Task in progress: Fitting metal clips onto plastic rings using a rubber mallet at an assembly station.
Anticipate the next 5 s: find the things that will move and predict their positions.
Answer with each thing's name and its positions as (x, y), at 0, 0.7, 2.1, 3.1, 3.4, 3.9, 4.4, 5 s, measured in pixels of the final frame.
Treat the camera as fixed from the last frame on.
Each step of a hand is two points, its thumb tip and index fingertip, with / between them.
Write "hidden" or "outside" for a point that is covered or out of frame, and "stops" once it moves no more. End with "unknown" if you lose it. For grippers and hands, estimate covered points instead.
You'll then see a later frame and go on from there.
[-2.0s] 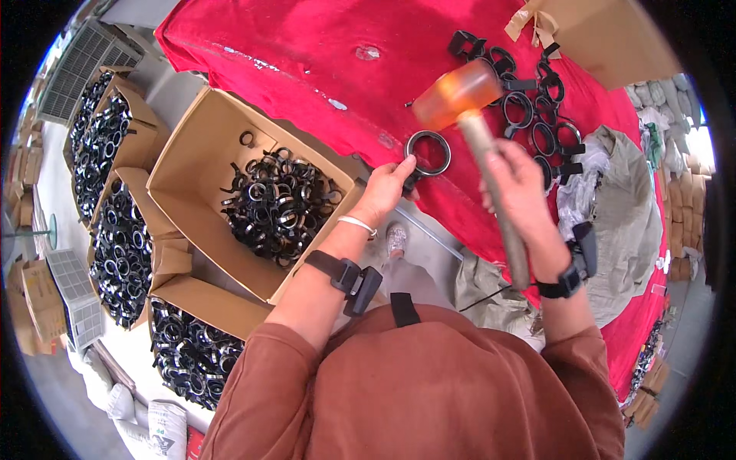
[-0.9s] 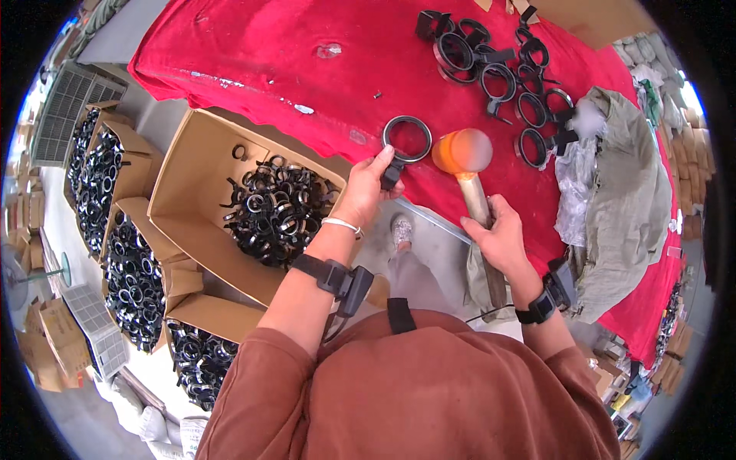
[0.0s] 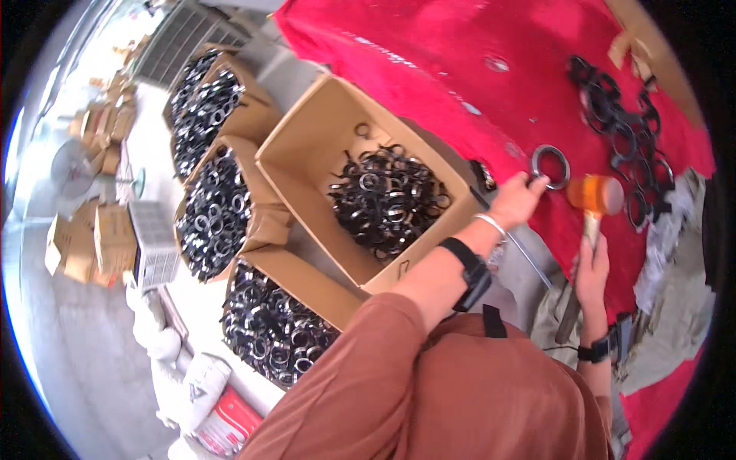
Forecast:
orange rubber mallet with wooden handle: (592, 221) (596, 218) (614, 235) (588, 134) (567, 152) (609, 129) (632, 180) (578, 238)
left hand: (543, 179)/(527, 186) (545, 175)/(529, 186) (531, 174)/(529, 192) (554, 198)/(521, 196) (555, 194)/(525, 194) (549, 195)/(519, 196) (526, 165)/(517, 198) (527, 164)/(518, 197)
right hand: (584, 241)/(583, 234) (591, 235)/(589, 235) (594, 258)/(609, 232) (583, 170)/(586, 129) (576, 176)/(577, 143) (614, 161)/(616, 129) (630, 211)/(638, 181) (575, 261)/(589, 235)

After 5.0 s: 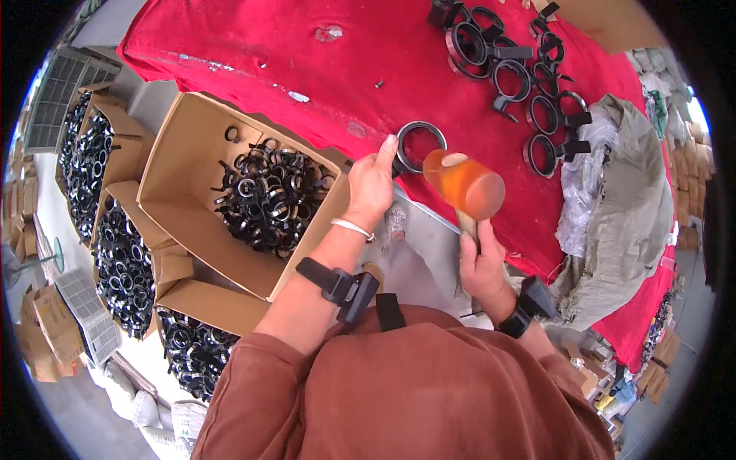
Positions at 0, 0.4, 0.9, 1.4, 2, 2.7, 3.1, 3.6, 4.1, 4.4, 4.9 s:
orange rubber mallet with wooden handle: (467, 209) (483, 165) (475, 103) (492, 164) (495, 154) (449, 181) (427, 175) (425, 132) (483, 111) (504, 122) (511, 222)
black plastic ring with metal clip: (420, 147) (417, 149) (418, 149) (414, 140) (416, 140) (418, 138) (417, 136) (415, 135) (418, 143) (414, 145) (279, 180)
left hand: (387, 139)/(387, 176) (428, 175)/(389, 179) (427, 175)/(393, 177) (390, 153)/(408, 167) (397, 156)/(387, 171) (397, 159)/(388, 166) (399, 163)/(393, 167) (393, 158)/(389, 163) (394, 168)/(389, 173) (387, 168)/(382, 174) (260, 198)/(242, 172)
right hand: (469, 235)/(481, 202) (487, 208)/(499, 161) (478, 152)/(487, 98) (496, 211)/(508, 164) (482, 207)/(499, 160) (456, 212)/(462, 172) (445, 208)/(446, 169) (445, 166)/(444, 118) (486, 149)/(490, 117) (512, 156)/(510, 125) (513, 248)/(519, 217)

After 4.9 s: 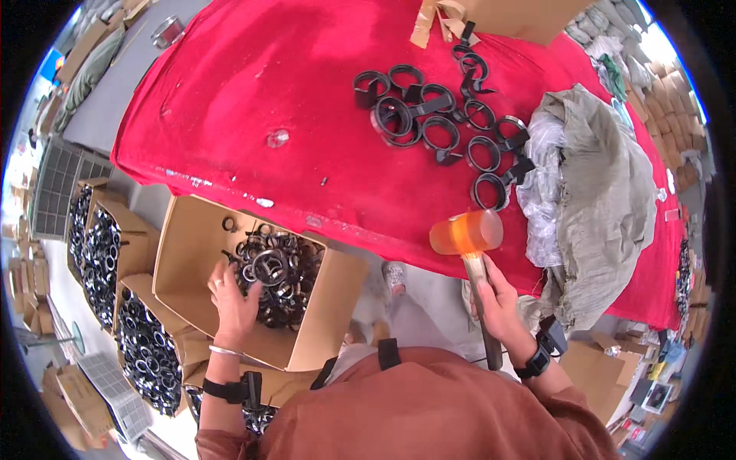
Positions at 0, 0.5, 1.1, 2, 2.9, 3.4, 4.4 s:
orange rubber mallet with wooden handle: (473, 260) (497, 258) (418, 228) (403, 194) (421, 261) (412, 230) (392, 193)
black plastic ring with metal clip: (440, 133) (452, 158) (373, 217) (377, 214) (381, 209) (381, 208) (388, 211)
left hand: (257, 284)/(239, 265) (440, 159)/(436, 160) (340, 247)/(357, 248) (362, 229)/(368, 248) (361, 221)/(373, 237) (366, 241)/(370, 248) (370, 242)/(374, 248)
right hand: (479, 283)/(481, 253) (503, 280)/(504, 253) (425, 256)/(430, 227) (414, 238)/(415, 193) (429, 284)/(434, 250) (429, 277)/(423, 233) (416, 219)/(407, 185)

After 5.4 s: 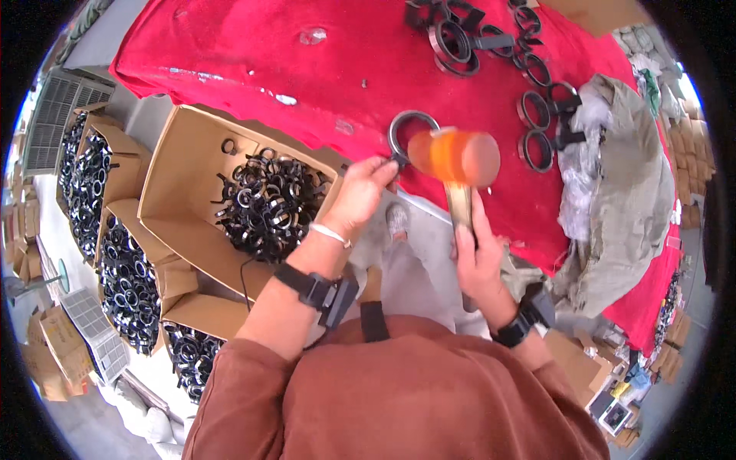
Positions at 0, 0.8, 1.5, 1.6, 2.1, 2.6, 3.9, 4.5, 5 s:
orange rubber mallet with wooden handle: (458, 187) (440, 159) (479, 74) (437, 130) (533, 197) (535, 224) (505, 195) (430, 93) (476, 156)
black plastic ring with metal clip: (414, 136) (421, 135) (421, 135) (425, 132) (270, 180) hidden hidden hidden hidden
black plastic ring with metal clip: (452, 43) (452, 43) (452, 43) (452, 43) (452, 43) (439, 42) (415, 137) stops
left hand: (394, 164)/(396, 178) (403, 158)/(405, 169) (401, 163)/(401, 174) (407, 163)/(407, 174) (266, 208)/(252, 188) (508, 52)/(497, 30) (402, 150)/(390, 176) (407, 153)/(392, 176) (402, 147)/(388, 174)
right hand: (465, 234)/(479, 195) (453, 207)/(460, 160) (483, 161)/(490, 105) (469, 172)/(472, 125) (537, 242)/(542, 204) (536, 263)/(543, 229) (501, 242)/(523, 199) (457, 131)/(459, 100) (478, 197)/(497, 165)

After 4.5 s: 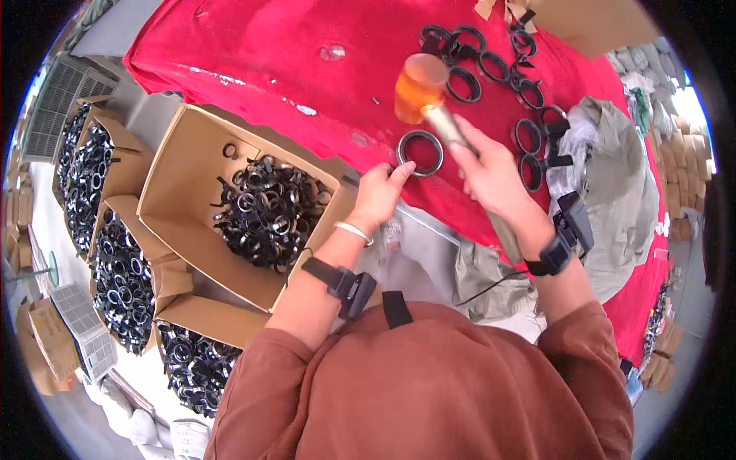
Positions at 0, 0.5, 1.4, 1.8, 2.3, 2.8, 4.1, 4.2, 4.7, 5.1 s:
orange rubber mallet with wooden handle: (438, 118) (473, 175) (508, 204) (518, 174) (463, 104) (475, 106) (454, 196) (456, 190) (451, 125) (481, 176)
left hand: (413, 170)/(397, 190) (409, 165)/(393, 188) (412, 168)/(396, 181) (430, 177)/(392, 182) (417, 165)/(384, 178) (420, 167)/(385, 179) (401, 180)/(400, 192) stops
right hand: (460, 153)/(462, 125) (474, 211)/(491, 183) (488, 240)/(500, 208) (515, 216)/(523, 174) (468, 164)/(478, 116) (462, 157)/(469, 120) (460, 232)/(471, 195) (461, 226)/(471, 188) (460, 179)/(473, 125) (475, 222)/(497, 182)

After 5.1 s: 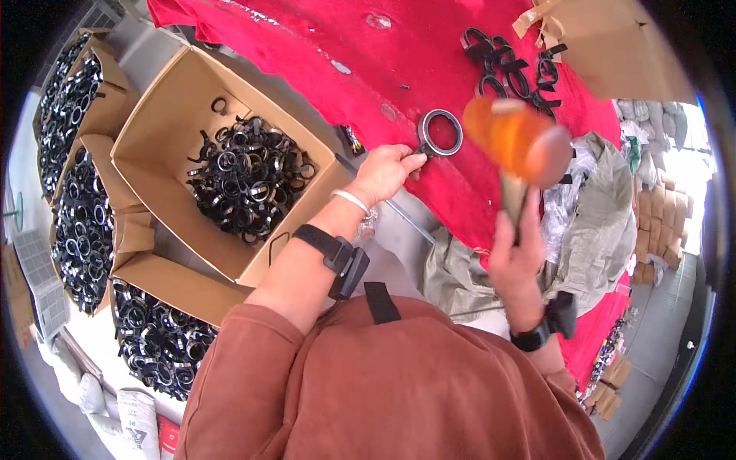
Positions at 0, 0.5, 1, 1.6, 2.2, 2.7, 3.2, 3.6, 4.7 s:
orange rubber mallet with wooden handle: (515, 172) (495, 188) (516, 206) (542, 207) (518, 155) (483, 187) (486, 201) (450, 125) (534, 209)
black plastic ring with metal clip: (492, 91) (492, 91) (492, 91) (496, 122) (479, 116) (423, 130) (428, 135) (428, 144) (434, 133)
black plastic ring with metal clip: (476, 43) (476, 43) (476, 43) (493, 81) (460, 58) (472, 71) stops
left hand: (421, 161)/(414, 171) (424, 158)/(417, 169) (393, 109)/(392, 86) (488, 94)/(486, 91) (457, 138)/(439, 123) (422, 162)/(401, 162) (427, 146)/(403, 165) (428, 147)/(409, 165) (419, 129)/(412, 152)
right hand: (499, 214)/(530, 182) (490, 217)/(509, 187) (509, 240)/(521, 213) (534, 236)/(545, 214) (511, 183)/(519, 163) (479, 218)/(490, 194) (493, 234)/(514, 203) (469, 159)/(474, 128) (509, 243)/(533, 212)

